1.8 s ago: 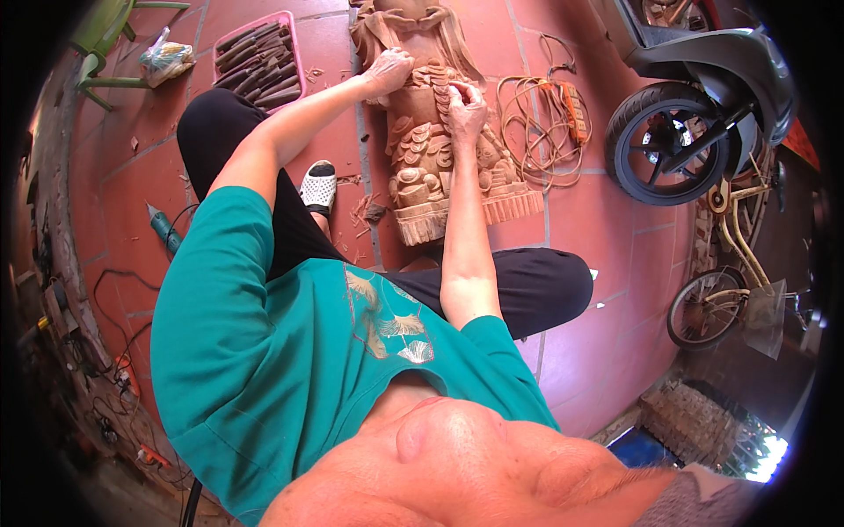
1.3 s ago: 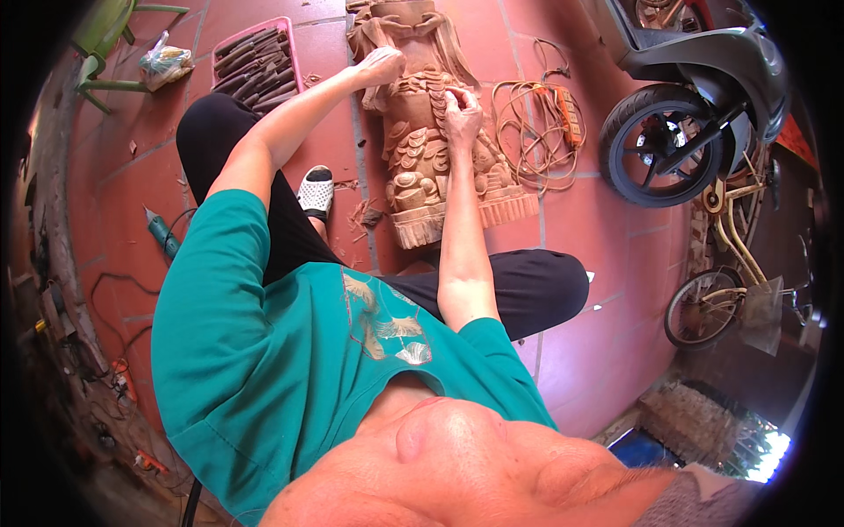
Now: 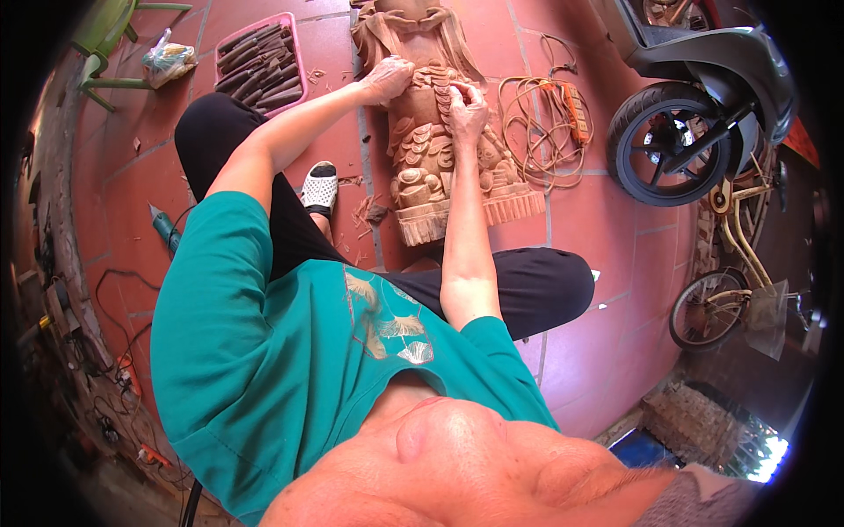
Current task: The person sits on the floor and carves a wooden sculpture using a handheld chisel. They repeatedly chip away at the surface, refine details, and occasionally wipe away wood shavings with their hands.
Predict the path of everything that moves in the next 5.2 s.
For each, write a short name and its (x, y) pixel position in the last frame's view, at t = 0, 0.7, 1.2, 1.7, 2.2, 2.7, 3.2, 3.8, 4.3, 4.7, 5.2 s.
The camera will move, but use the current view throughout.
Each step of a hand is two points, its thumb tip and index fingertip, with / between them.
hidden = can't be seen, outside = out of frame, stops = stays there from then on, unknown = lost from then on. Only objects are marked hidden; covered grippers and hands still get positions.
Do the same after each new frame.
left hand: (409, 78)/(407, 74) (402, 74)/(399, 74) (401, 68)/(398, 69) (400, 74)/(401, 75) (409, 76)/(404, 75) (405, 76)/(400, 77) (399, 76)/(396, 76) (397, 80)/(399, 77) (402, 69)/(398, 69) (397, 74)/(393, 73) (388, 83)/(388, 83)

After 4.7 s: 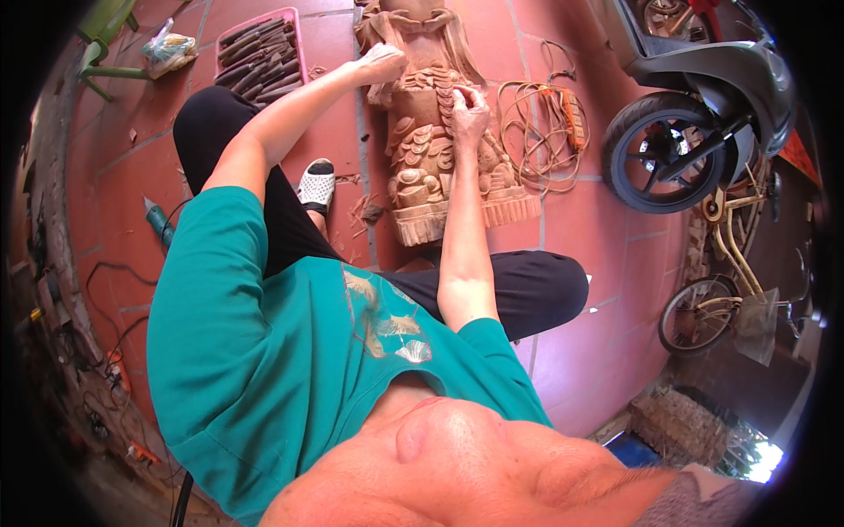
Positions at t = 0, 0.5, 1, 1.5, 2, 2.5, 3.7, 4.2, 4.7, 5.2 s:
small piece of sandpaper: (405, 65) (401, 68) (396, 87) (390, 97) (386, 94) (385, 108) (387, 21) (393, 48) (390, 36) (393, 54)
left hand: (398, 74)/(393, 72) (389, 82)/(388, 82) (383, 92)/(383, 95) (385, 98)/(387, 97) (380, 97)/(384, 94) (378, 106)/(381, 106) (382, 22)/(386, 22) (386, 53)/(391, 56) (388, 34)/(389, 32) (391, 57)/(394, 57)
right hand: (457, 92)/(458, 87) (458, 91)/(459, 88) (457, 91)/(457, 87) (454, 89)/(455, 85) (453, 87)/(453, 83) (452, 87)/(454, 84) (435, 90)/(447, 86) stops

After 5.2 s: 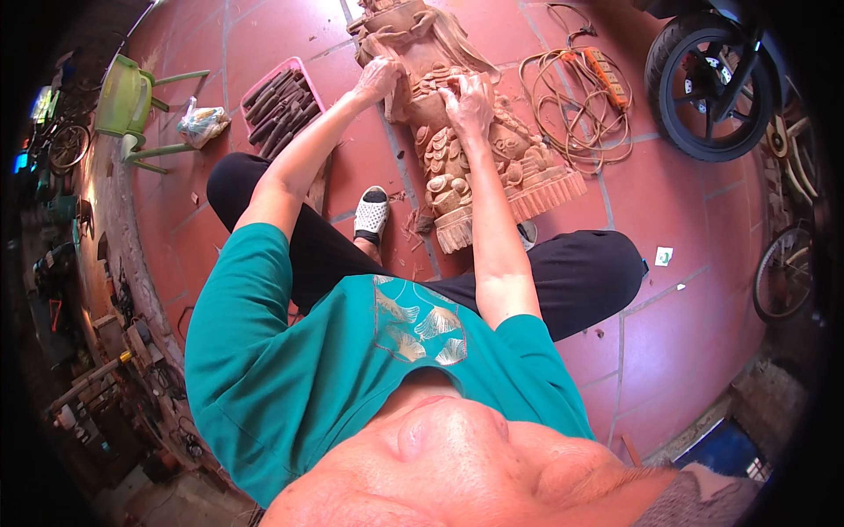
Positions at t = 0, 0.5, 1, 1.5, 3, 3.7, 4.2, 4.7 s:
small piece of sandpaper: (400, 69) (392, 54) (398, 63) (400, 90) (400, 87) (403, 81) (400, 80) (398, 91)
left hand: (398, 72)/(402, 71) (388, 57)/(392, 52) (397, 70)/(401, 69) (396, 95)/(402, 94) (398, 93)/(403, 90) (397, 92)/(397, 88) (398, 82)/(400, 80) (392, 98)/(396, 99)

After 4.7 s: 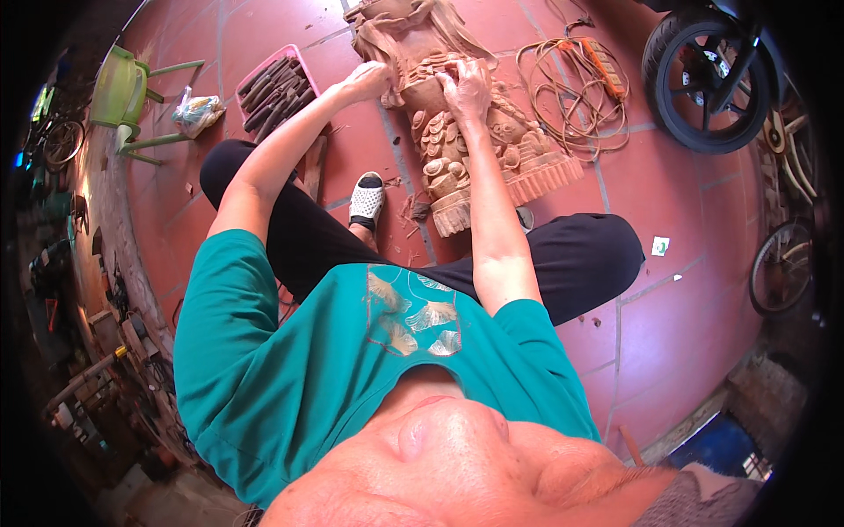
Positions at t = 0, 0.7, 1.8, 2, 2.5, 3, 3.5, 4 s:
small piece of sandpaper: (393, 78) (399, 78) (409, 64) (408, 71) (403, 70) (399, 65) (395, 65) (398, 82)
left hand: (387, 85)/(391, 86) (386, 86)/(392, 88) (401, 70)/(407, 68) (395, 78)/(401, 79) (396, 75)/(398, 76) (395, 73)/(398, 70) (392, 76)/(395, 74) (389, 93)/(391, 94)

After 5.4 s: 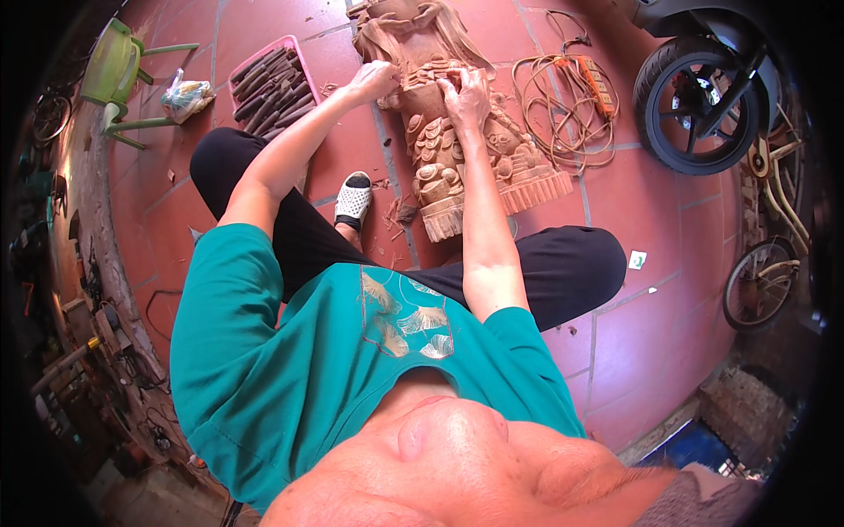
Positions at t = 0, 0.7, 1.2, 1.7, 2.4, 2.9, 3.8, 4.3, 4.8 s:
small piece of sandpaper: (398, 75) (398, 78) (391, 67) (385, 64) (380, 56) (385, 61) (387, 95) (382, 64) (372, 47)
left hand: (395, 82)/(395, 82) (393, 88)/(396, 85) (387, 75)/(387, 73) (383, 70)/(383, 67) (378, 60)/(376, 57) (385, 61)/(384, 60) (388, 98)/(386, 100) (381, 65)/(377, 63) (373, 46)/(370, 45)

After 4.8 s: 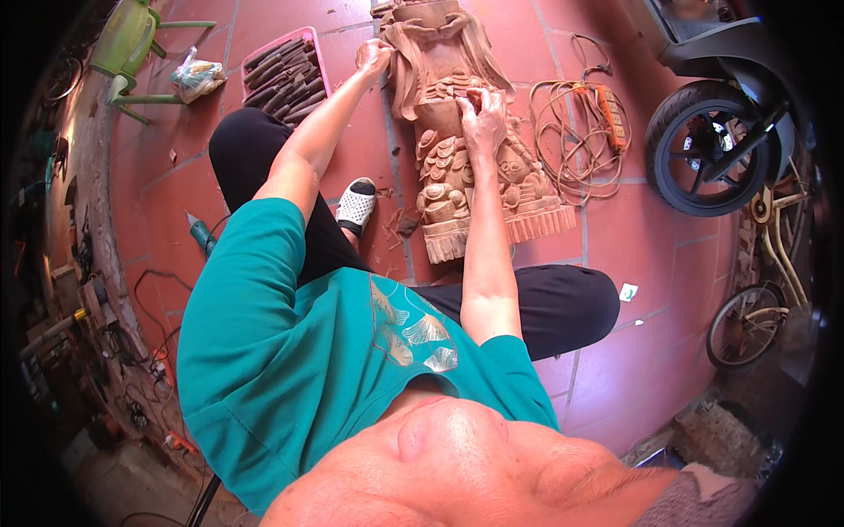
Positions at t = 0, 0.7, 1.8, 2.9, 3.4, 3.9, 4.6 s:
small piece of sandpaper: (392, 50) (401, 77) (403, 83) (399, 96) (398, 84) (402, 85) (396, 61)
left hand: (393, 49)/(390, 47) (402, 78)/(402, 76) (403, 84)/(402, 81) (399, 98)/(396, 99) (401, 93)/(396, 91) (401, 84)/(399, 84) (399, 61)/(395, 60)

